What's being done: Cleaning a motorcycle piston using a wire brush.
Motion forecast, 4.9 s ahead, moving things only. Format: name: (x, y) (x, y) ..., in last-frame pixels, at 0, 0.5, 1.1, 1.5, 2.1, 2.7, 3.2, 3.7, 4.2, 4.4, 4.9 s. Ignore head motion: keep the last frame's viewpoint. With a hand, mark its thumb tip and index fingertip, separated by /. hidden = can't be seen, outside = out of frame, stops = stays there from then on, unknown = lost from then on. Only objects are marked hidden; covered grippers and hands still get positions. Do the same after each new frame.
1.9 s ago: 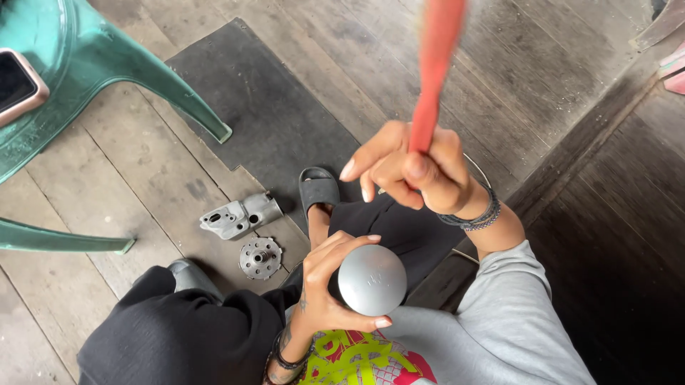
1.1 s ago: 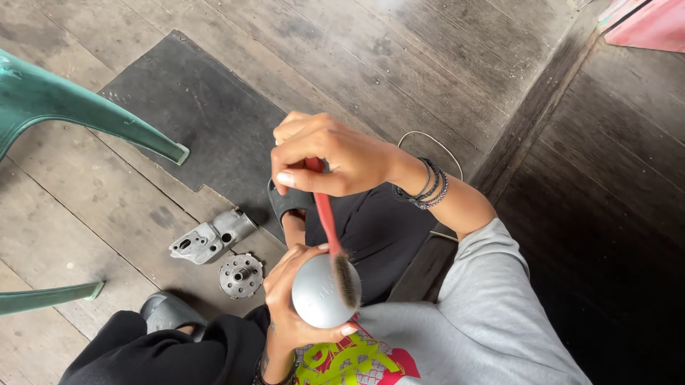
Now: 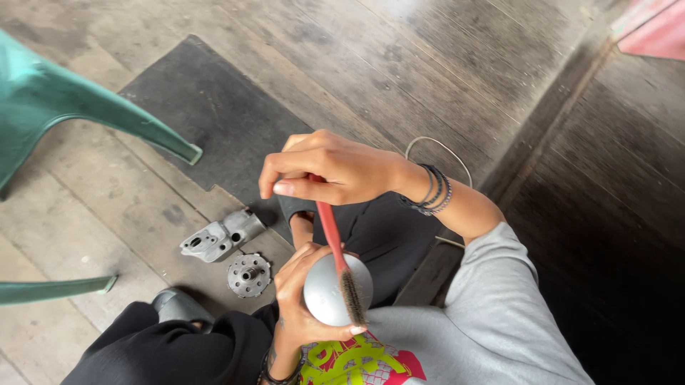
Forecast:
silver motorcycle piston: (336, 290) (326, 286) (322, 286) (322, 288) (323, 285) (308, 295) (307, 293) (307, 291) (310, 290) (318, 282) (317, 282)
red-handled wire brush: (334, 242) (306, 230) (298, 228) (298, 223) (325, 215) (303, 216) (312, 217) (303, 215) (303, 213) (328, 199) (308, 209)
left hand: (369, 323)/(342, 250) (358, 321)/(325, 244) (355, 318)/(319, 247) (355, 321)/(316, 244) (355, 320)/(318, 241) (344, 338)/(303, 248) (342, 330)/(300, 247) (341, 328)/(298, 248) (345, 328)/(303, 246) (350, 314)/(309, 240) (350, 313)/(308, 242)
right hand: (279, 191)/(274, 198) (241, 181)/(228, 183) (231, 181)/(218, 181) (244, 184)/(224, 177) (259, 168)/(237, 164) (243, 175)/(229, 171) (246, 174)/(235, 171) (247, 176)/(232, 171) (245, 169)/(233, 169) (260, 154)/(245, 156) (251, 170)/(231, 160)

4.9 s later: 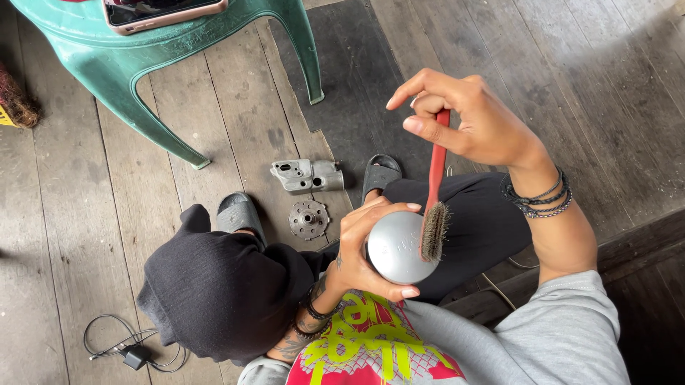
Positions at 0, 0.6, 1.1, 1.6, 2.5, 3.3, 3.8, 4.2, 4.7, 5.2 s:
silver motorcycle piston: (404, 247) (401, 247) (397, 246) (401, 246) (400, 247) (320, 282) (305, 284) (308, 261) (318, 278) (303, 268)
red-handled wire brush: (435, 182) (445, 178) (441, 183) (445, 183) (420, 171) (388, 249) (356, 285) (340, 283) (342, 309) (328, 303)
left hand: (418, 289)/(415, 209) (414, 286)/(410, 208) (413, 285)/(407, 207) (414, 285)/(410, 207) (414, 286)/(409, 206) (320, 320)/(333, 237) (306, 352)/(303, 226) (293, 320)/(324, 226) (289, 317)/(342, 253) (254, 302)/(334, 244)
right hand: (408, 124)/(397, 108) (417, 111)/(402, 99) (413, 117)/(395, 110) (415, 117)/(398, 102) (405, 118)/(396, 98) (393, 248)/(378, 250) (378, 295)/(361, 282) (357, 295)/(337, 274) (347, 315)/(342, 313) (341, 304)/(330, 300)

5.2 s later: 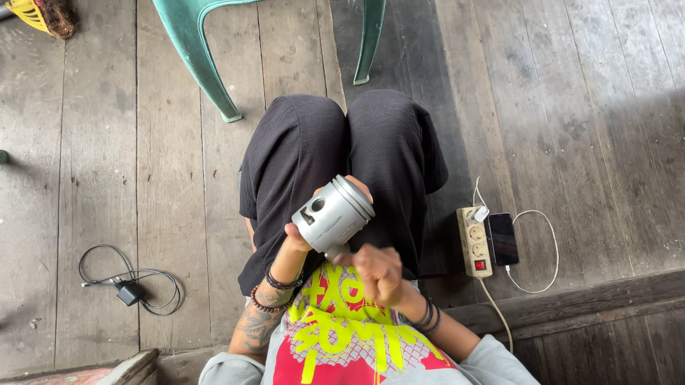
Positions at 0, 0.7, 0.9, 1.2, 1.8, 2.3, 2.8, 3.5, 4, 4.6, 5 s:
silver motorcycle piston: (334, 214) (332, 217) (334, 220) (338, 222) (343, 222) (347, 227) (343, 225) stops
red-handled wire brush: (347, 259) (351, 252) (364, 245) (346, 264) (381, 271) (382, 245) (450, 290) (387, 243) (388, 239) (392, 242) (396, 244)
left hand: (281, 234)/(366, 200) (286, 237)/(364, 203) (291, 241)/(365, 208) (299, 242)/(370, 207) (307, 249)/(371, 201) (315, 262)/(379, 202) (312, 258)/(377, 198) stops
right hand: (359, 264)/(351, 255) (361, 259)/(354, 249) (374, 255)/(368, 247) (358, 269)/(348, 262) (381, 271)/(368, 256) (391, 250)/(377, 241) (446, 278)/(434, 275) (399, 245)/(394, 248) (399, 241)/(395, 244) (400, 240)/(396, 243) (405, 243)/(402, 243)

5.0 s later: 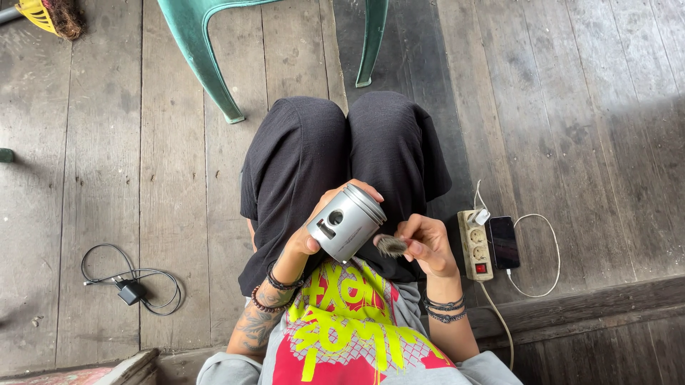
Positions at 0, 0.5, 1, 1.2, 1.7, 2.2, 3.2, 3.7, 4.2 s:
silver motorcycle piston: (347, 222) (347, 224) (348, 223) (348, 224) (350, 222) (351, 235) (364, 232) (368, 235) (379, 238)
red-handled wire brush: (399, 246) (397, 249) (391, 243) (393, 243) (388, 241) (405, 246) (402, 225) (405, 195) (403, 162)
left hand: (312, 257)/(376, 205) (314, 250)/(376, 197) (316, 250)/(377, 198) (315, 250)/(376, 198) (318, 259)/(378, 193) (343, 289)/(363, 191) (357, 272)/(379, 192) (360, 276)/(383, 193) (379, 281)/(383, 196)
right hand: (409, 245)/(406, 245) (407, 249)/(402, 250) (401, 246)/(398, 248) (400, 244)/(397, 247) (396, 243)/(389, 246) (439, 226)/(420, 215) (375, 186)/(397, 172) (381, 148)/(407, 138) (385, 108)/(417, 108)

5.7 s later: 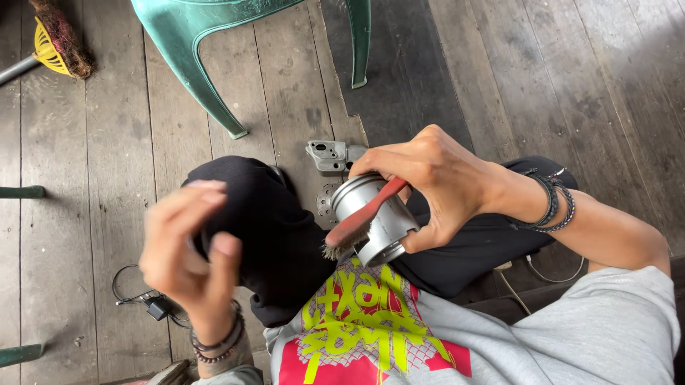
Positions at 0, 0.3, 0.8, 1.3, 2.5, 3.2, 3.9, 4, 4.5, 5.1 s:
silver motorcycle piston: (375, 220) (374, 220) (367, 224) (372, 211) (350, 198) (364, 224) (363, 224) (364, 226) (371, 232) (369, 234)
red-handled wire brush: (367, 213) (364, 215) (354, 221) (363, 203) (415, 148) (409, 156) (402, 191) (401, 182) (400, 158) (382, 194)
left hand: (233, 227)/(217, 198) (169, 187)/(188, 174) (176, 164)/(176, 182) (162, 176)/(156, 168) (372, 235)/(358, 155) (384, 237)/(377, 190) (384, 238)/(371, 192) (387, 240)/(373, 192) (384, 243)/(377, 196) (382, 239)/(376, 200)
right hand: (401, 245)/(360, 178) (404, 239)/(362, 182) (398, 239)/(355, 184) (400, 229)/(360, 175) (423, 121)/(444, 128) (391, 160)/(422, 134) (380, 209)/(406, 174) (379, 195)/(407, 165) (378, 166)/(406, 138) (359, 214)/(386, 171)

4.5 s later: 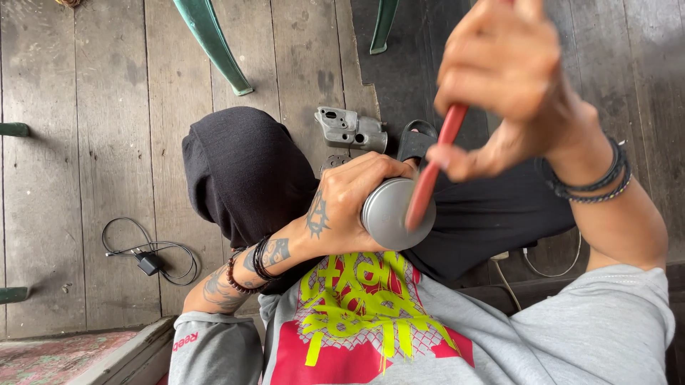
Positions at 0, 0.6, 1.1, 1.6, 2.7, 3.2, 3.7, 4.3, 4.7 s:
red-handled wire brush: (446, 137) (422, 175) (414, 171) (434, 127) (433, 140) (433, 140) (420, 171) (439, 134) (439, 140)
right hand: (420, 143)/(456, 115) (393, 194)/(431, 150) (384, 188)/(423, 146) (405, 144)/(448, 111) (402, 160)/(445, 120) (400, 163)/(446, 121) (390, 188)/(430, 150) (405, 152)/(452, 117) (407, 158)/(451, 121)

